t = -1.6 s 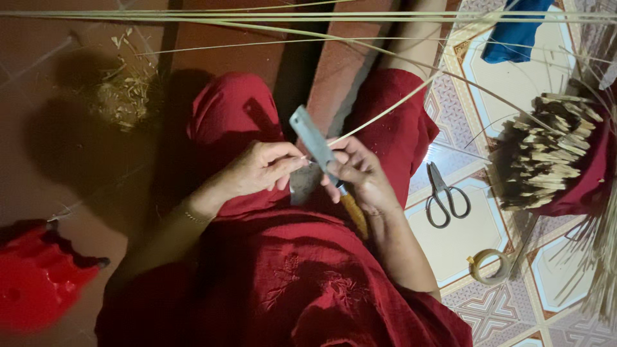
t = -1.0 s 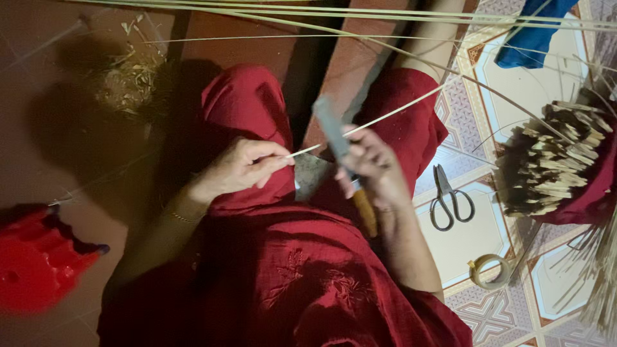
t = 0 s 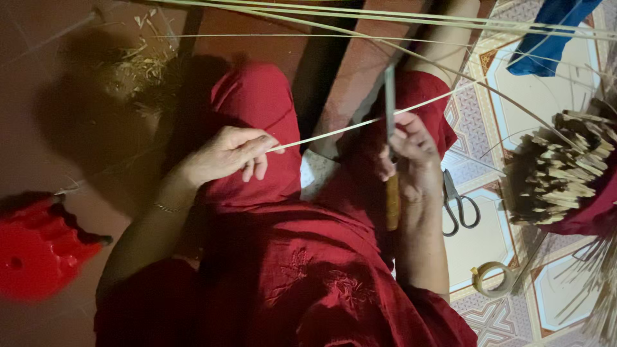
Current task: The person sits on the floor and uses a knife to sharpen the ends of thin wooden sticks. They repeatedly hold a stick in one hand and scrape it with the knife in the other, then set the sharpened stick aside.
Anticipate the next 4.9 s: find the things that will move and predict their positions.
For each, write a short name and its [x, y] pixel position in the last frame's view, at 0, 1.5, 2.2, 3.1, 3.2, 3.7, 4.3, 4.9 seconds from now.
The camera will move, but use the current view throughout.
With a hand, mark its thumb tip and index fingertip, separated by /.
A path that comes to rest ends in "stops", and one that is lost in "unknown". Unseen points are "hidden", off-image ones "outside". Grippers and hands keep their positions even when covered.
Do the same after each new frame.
knife with wooden handle: [391, 145] [334, 167] [342, 167] [345, 156] [351, 156] [327, 168] [334, 168] [340, 171]
thin bamboo stick: [424, 104] [423, 101] [418, 91] [417, 95] [417, 97] [401, 106] [394, 110] [392, 112]
left hand: [269, 141]/[280, 153] [280, 156]/[284, 159] [260, 174]/[262, 181] [264, 188]/[265, 195] [264, 188]/[265, 196] [294, 183]/[301, 174] [299, 183]/[301, 183] [296, 183]/[298, 183]
right hand: [395, 138]/[393, 122] [338, 160]/[332, 143] [342, 161]/[339, 141] [344, 154]/[344, 146] [348, 152]/[348, 144] [329, 171]/[327, 165] [336, 166]/[345, 152] [337, 184]/[337, 165]

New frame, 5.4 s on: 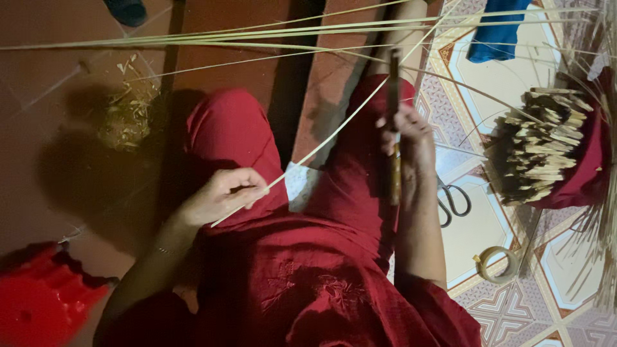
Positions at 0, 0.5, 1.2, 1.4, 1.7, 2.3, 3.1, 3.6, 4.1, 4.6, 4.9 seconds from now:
knife with wooden handle: [394, 125] [339, 178] [325, 173] [337, 179] [376, 149] [403, 131] [365, 150] [374, 152] [371, 147] stops
thin bamboo stick: [349, 118] [353, 112] [370, 107] [369, 104] [360, 123] [365, 117] outside outside outside outside outside
left hand: [260, 194]/[263, 193] [257, 194]/[262, 191] [274, 184]/[277, 186] [269, 188]/[271, 189] [243, 194]/[246, 192] [242, 159]/[245, 154] outside outside outside outside/[387, 1] [408, 13]/[397, 13]
right hand: [399, 112]/[390, 103] [336, 156]/[322, 140] [323, 166]/[316, 156] [334, 157]/[326, 150] [379, 130]/[371, 122] [407, 130]/[406, 97] [373, 120]/[364, 101] [381, 122]/[369, 102] [377, 124]/[365, 107] stops

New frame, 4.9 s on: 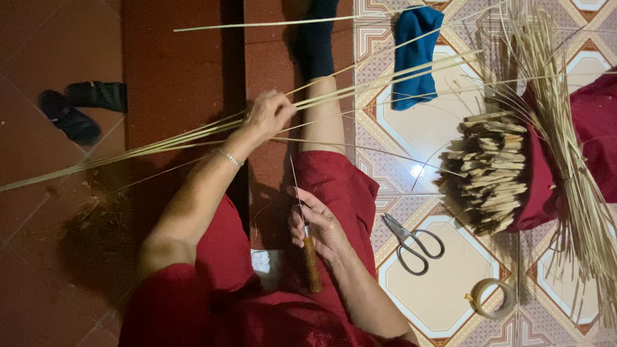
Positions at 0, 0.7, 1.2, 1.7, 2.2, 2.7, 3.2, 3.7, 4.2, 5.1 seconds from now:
knife with wooden handle: [304, 224] [315, 242] [279, 282] [326, 269] [363, 261] [352, 263] [357, 257] [345, 258] [311, 277] [323, 269]
thin bamboo stick: [333, 116] [332, 173] [299, 235] [306, 249] [313, 239] [328, 231] [318, 235] [314, 233] [293, 245] [285, 247]
left hand: [304, 99]/[295, 101] [270, 198]/[274, 194] [247, 264]/[244, 261] [245, 283]/[246, 280] [256, 275]/[257, 268] [315, 246]/[311, 245] [274, 231]/[274, 234] [146, 238]/[129, 224] [268, 271]/[276, 268] [216, 289]/[224, 280]
right hand: [304, 207]/[289, 188] [316, 230]/[310, 194] [273, 275]/[271, 255] [324, 261]/[322, 242] [365, 250]/[359, 221] [352, 255]/[346, 228] [362, 244]/[356, 220] [345, 246]/[340, 223] [308, 271]/[307, 242] [321, 264]/[319, 244]

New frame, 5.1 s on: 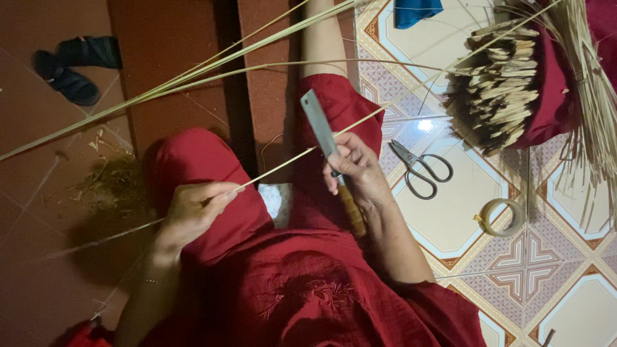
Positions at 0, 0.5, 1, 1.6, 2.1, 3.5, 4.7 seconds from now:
knife with wooden handle: [334, 164] [324, 163] [308, 166] [335, 153] [287, 180] [340, 144] [291, 161]
thin bamboo stick: [294, 159] [291, 160] [283, 164] [281, 162] [260, 180] [258, 171] [242, 164]
left hand: [231, 194]/[238, 187] [222, 205]/[229, 190] [252, 185]/[257, 182] [199, 208]/[204, 204] [248, 192]/[254, 186] [186, 212]/[191, 209] [198, 195]/[188, 169]
right hand: [331, 157]/[328, 143] [319, 161]/[321, 147] [304, 163]/[305, 154] [333, 146]/[335, 136] [281, 180]/[282, 169] [333, 137]/[337, 126] [285, 160]/[281, 134]

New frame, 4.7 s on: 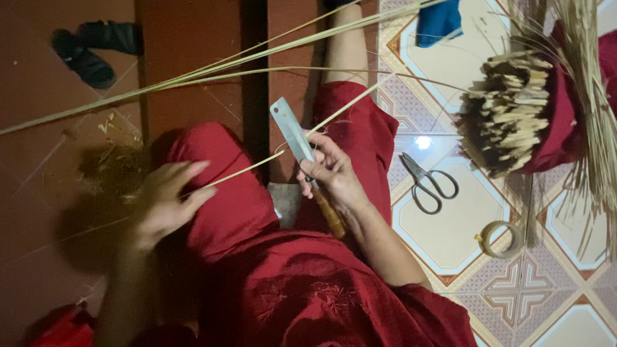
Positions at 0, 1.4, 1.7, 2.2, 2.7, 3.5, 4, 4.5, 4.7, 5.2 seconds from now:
knife with wooden handle: [308, 166] [343, 152] [332, 157] [293, 179] [304, 173] [316, 163] [330, 159] [315, 185] [318, 182] [306, 167]
thin bamboo stick: [260, 163] [246, 170] [240, 166] [258, 178] [219, 194] [181, 216] [121, 209] [76, 187] [67, 182] [85, 169]
left hand: [211, 189]/[204, 163] [183, 200]/[191, 197] [166, 199]/[174, 195] [265, 173]/[265, 167] [252, 181]/[254, 179] [245, 195]/[251, 174] [257, 171]/[265, 162] [246, 154]/[250, 138] [250, 152]/[258, 147] [264, 158]/[268, 150]
right hand: [303, 164]/[301, 138] [339, 148]/[343, 129] [327, 152]/[329, 133] [288, 176]/[289, 161] [302, 170]/[299, 155] [311, 159]/[316, 140] [331, 145]/[320, 126] [326, 164]/[290, 197] [334, 155]/[299, 162] [310, 166]/[299, 148]

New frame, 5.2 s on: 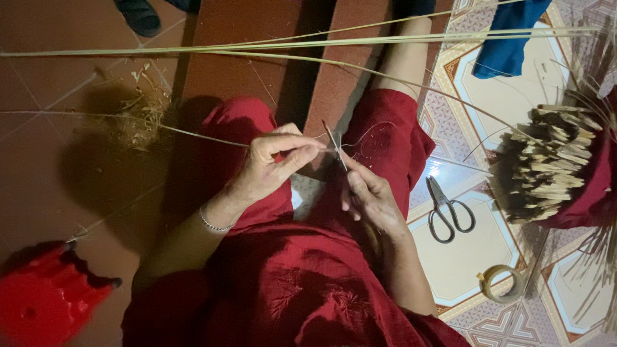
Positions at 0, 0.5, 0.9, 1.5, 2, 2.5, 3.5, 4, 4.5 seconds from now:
knife with wooden handle: [344, 172] [337, 186] [359, 192] [358, 192] [357, 195] [356, 210] [370, 204] stops
thin bamboo stick: [140, 121] [150, 122] [163, 121] [161, 139] [158, 147] [150, 157] [186, 135] stops
left hand: [313, 153]/[319, 146] [314, 158]/[317, 154] [328, 172]/[328, 169] [330, 160]/[331, 158] [341, 155]/[332, 145] [313, 114]/[308, 104] [348, 179]/[343, 176] [350, 177]/[346, 175] [354, 176]/[346, 177]
right hand: [352, 172]/[340, 150] [338, 177]/[326, 160] [378, 179]/[350, 155] [368, 167]/[352, 148] [370, 172]/[344, 164] [361, 183]/[344, 170] [391, 194]/[355, 172] stops

